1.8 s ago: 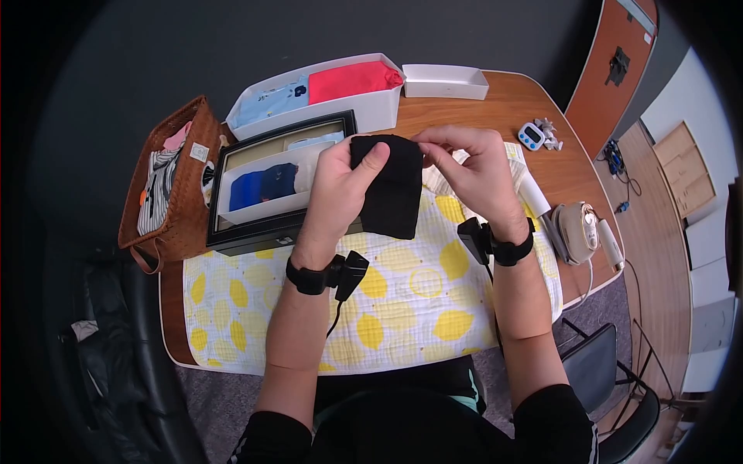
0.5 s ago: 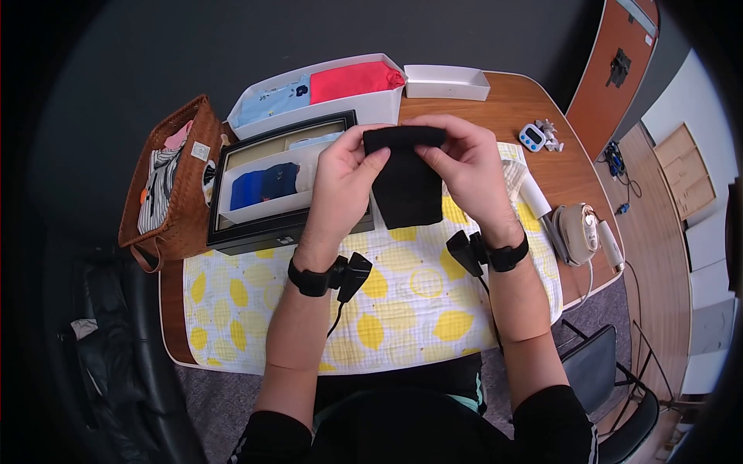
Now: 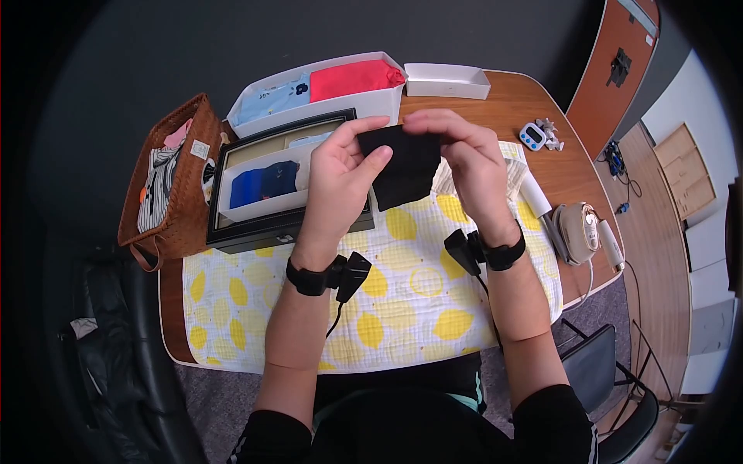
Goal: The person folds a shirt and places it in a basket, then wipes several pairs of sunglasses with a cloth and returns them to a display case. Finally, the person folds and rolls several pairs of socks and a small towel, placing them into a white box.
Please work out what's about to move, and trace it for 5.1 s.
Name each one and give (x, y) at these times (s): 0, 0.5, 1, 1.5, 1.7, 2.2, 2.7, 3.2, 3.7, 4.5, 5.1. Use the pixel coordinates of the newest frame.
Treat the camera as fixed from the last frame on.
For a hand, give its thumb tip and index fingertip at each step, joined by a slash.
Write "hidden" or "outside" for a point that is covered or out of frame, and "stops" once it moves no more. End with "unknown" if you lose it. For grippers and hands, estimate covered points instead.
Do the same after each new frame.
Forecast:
black socks: (403, 165) (404, 165) (409, 163) (393, 150) (403, 146) (388, 133) (387, 140) (390, 140) (395, 142) stops
left hand: (390, 150)/(389, 119) (389, 144)/(391, 125) (385, 140)/(393, 117) (382, 151)/(378, 113) (379, 155)/(388, 119) (389, 145)/(377, 117) (401, 158)/(388, 126) (406, 164)/(392, 128) (409, 166)/(397, 130) (405, 162)/(397, 133) (406, 167)/(403, 129)
right hand: (437, 146)/(413, 125) (415, 150)/(408, 130) (433, 150)/(407, 135) (406, 151)/(397, 131) (417, 150)/(400, 128) (410, 141)/(410, 115) (394, 161)/(412, 130) (398, 159)/(418, 123) (396, 165)/(417, 128) (398, 165)/(423, 128) (401, 156)/(411, 133)

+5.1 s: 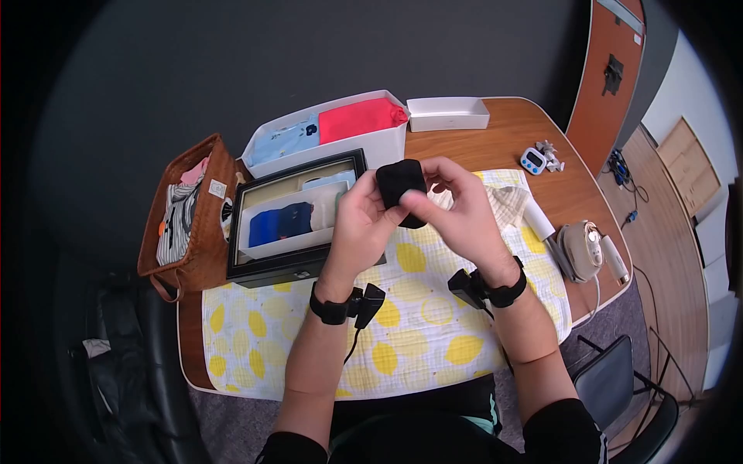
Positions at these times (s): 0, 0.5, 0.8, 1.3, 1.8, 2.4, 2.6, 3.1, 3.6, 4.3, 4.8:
black socks: (402, 188) (406, 195) (407, 197) (412, 204) (409, 206) (402, 200) (400, 200) (405, 213) (421, 189) (415, 193) (420, 196)
left hand: (409, 207)/(405, 172) (408, 211)/(407, 170) (410, 208)/(404, 166) (411, 201)/(402, 171) (410, 199)/(400, 181) (401, 200)/(392, 176) (401, 200)/(391, 171) (390, 210)/(398, 190) (386, 206)/(398, 197) (402, 214)/(415, 187) (401, 214)/(398, 186)
right hand: (404, 199)/(412, 176) (421, 183)/(415, 177) (424, 181)/(414, 178) (416, 184)/(406, 184) (424, 176)/(421, 180) (399, 203)/(400, 188) (399, 209)/(399, 187) (408, 217)/(395, 189) (425, 184)/(419, 166) (414, 203)/(429, 193) (423, 205)/(435, 187)

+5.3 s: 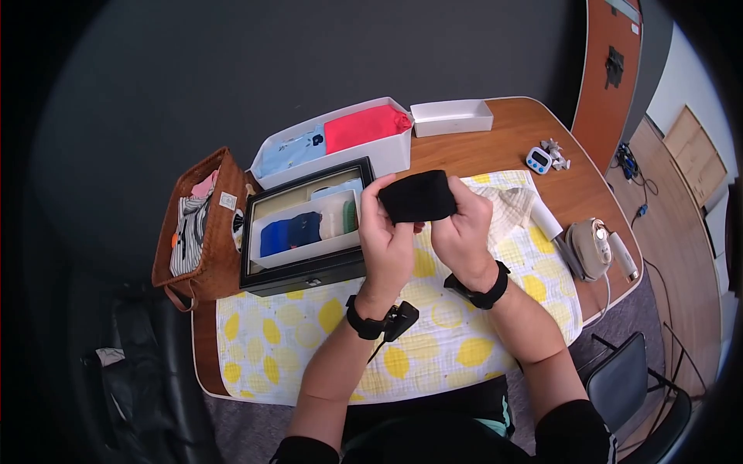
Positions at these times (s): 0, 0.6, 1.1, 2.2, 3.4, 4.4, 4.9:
black socks: (418, 197) (405, 208) (381, 196) (410, 214) (402, 224) (410, 215) (407, 211)
left hand: (414, 211)/(401, 181) (392, 217)/(390, 173) (370, 203)/(357, 160) (368, 186)/(391, 189) (383, 192)/(386, 197) (386, 197)/(387, 209) (392, 197)/(385, 209)
right hand: (428, 197)/(435, 201) (427, 210)/(425, 202) (410, 223)/(407, 208) (399, 213)/(409, 192) (406, 202)/(395, 194) (430, 181)/(427, 192) (422, 187)/(431, 198)

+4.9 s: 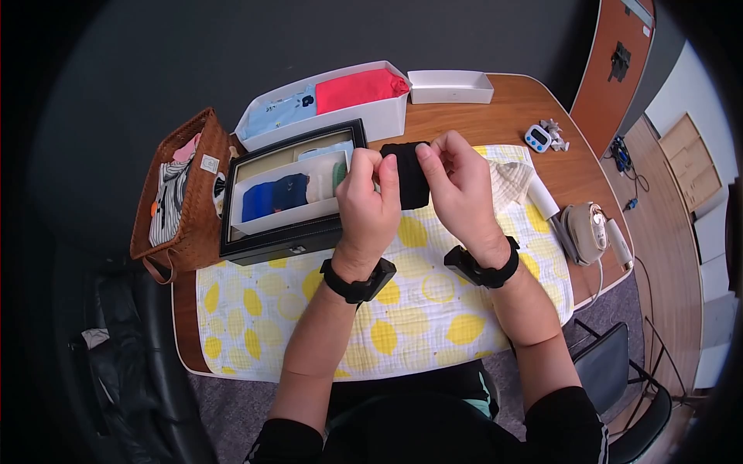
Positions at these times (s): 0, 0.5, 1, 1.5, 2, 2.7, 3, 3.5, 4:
black socks: (406, 174) (404, 174) (390, 182) (350, 170) (363, 158) (361, 153) (360, 158) (367, 158) (383, 167)
left hand: (391, 157)/(382, 170) (371, 151)/(371, 168) (361, 144)/(382, 156) (298, 143)/(333, 143) (336, 137)/(365, 137) (345, 143)/(351, 138) (333, 139)/(357, 138) (347, 133)/(361, 138) (359, 134)/(380, 139)
right hand: (424, 149)/(433, 162) (431, 146)/(435, 161) (392, 172)/(404, 164) (374, 208)/(383, 190) (390, 203)/(386, 193) (388, 195)/(389, 181) (381, 208)/(382, 198) (383, 203)/(386, 198) (396, 177)/(403, 186)

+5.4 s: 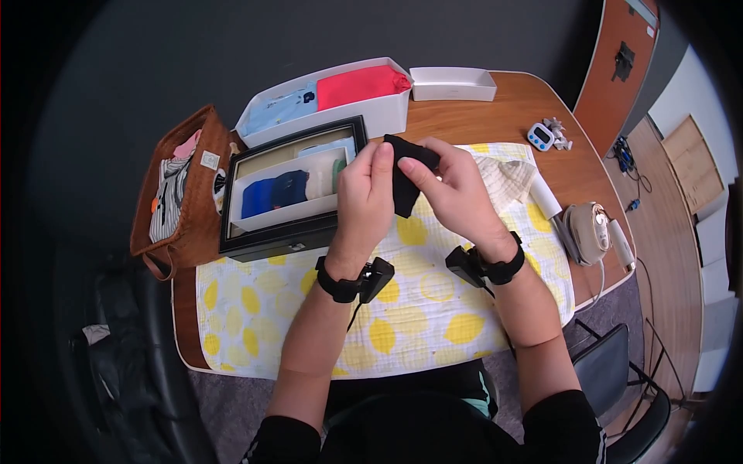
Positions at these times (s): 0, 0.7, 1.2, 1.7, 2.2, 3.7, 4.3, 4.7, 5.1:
black socks: (406, 174) (259, 185) (251, 187) (243, 189) stops
left hand: (387, 146)/(395, 158) (254, 179)/(250, 146) (297, 214)/(273, 163) (300, 233)/(278, 164) (298, 235)/(273, 165) (309, 258)/(307, 233) (258, 261)/(254, 242) (265, 161)/(260, 135) (297, 227)/(292, 152)
right hand: (400, 164)/(402, 164) (408, 169)/(415, 161) (356, 246)/(339, 194) (359, 248)/(337, 203) (387, 222)/(364, 184) (465, 211)/(467, 203) (472, 200)/(474, 181) (461, 194)/(460, 188) (465, 114)/(462, 91)

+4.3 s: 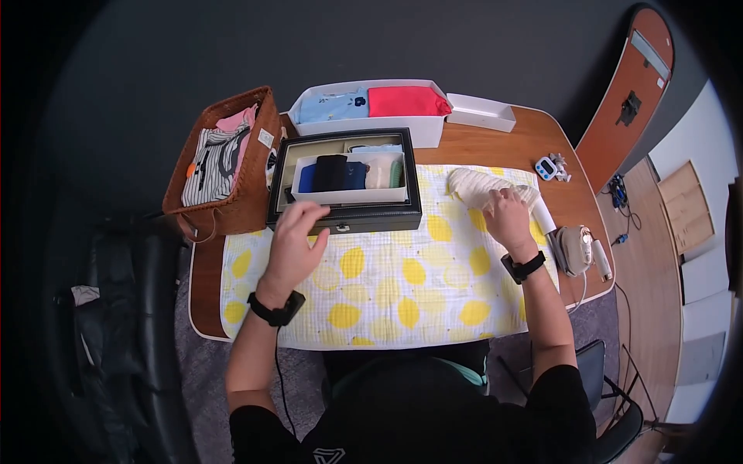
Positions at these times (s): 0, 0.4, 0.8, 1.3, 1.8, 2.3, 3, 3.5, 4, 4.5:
white box lid with window: (479, 113) (479, 113) (479, 113) (488, 114) (426, 163) (342, 201) (348, 160) (350, 172) (350, 175) (358, 167)
left hand: (325, 232)/(327, 215) (341, 150)/(337, 127) (359, 210)/(361, 148) (360, 204)/(357, 144) (369, 204)/(346, 120) (296, 222)/(280, 185) (306, 157)/(297, 144) (310, 171)/(304, 156) (311, 174)/(308, 182) (312, 162)/(314, 164)
right hand: (490, 211)/(494, 196) (483, 205)/(484, 200) (493, 143)/(493, 124) (500, 124)/(503, 125) (470, 166)/(484, 156) (409, 215)/(421, 159) (390, 145)/(402, 166) (389, 163)/(405, 168) (388, 168)/(404, 173) (405, 166)/(407, 156)

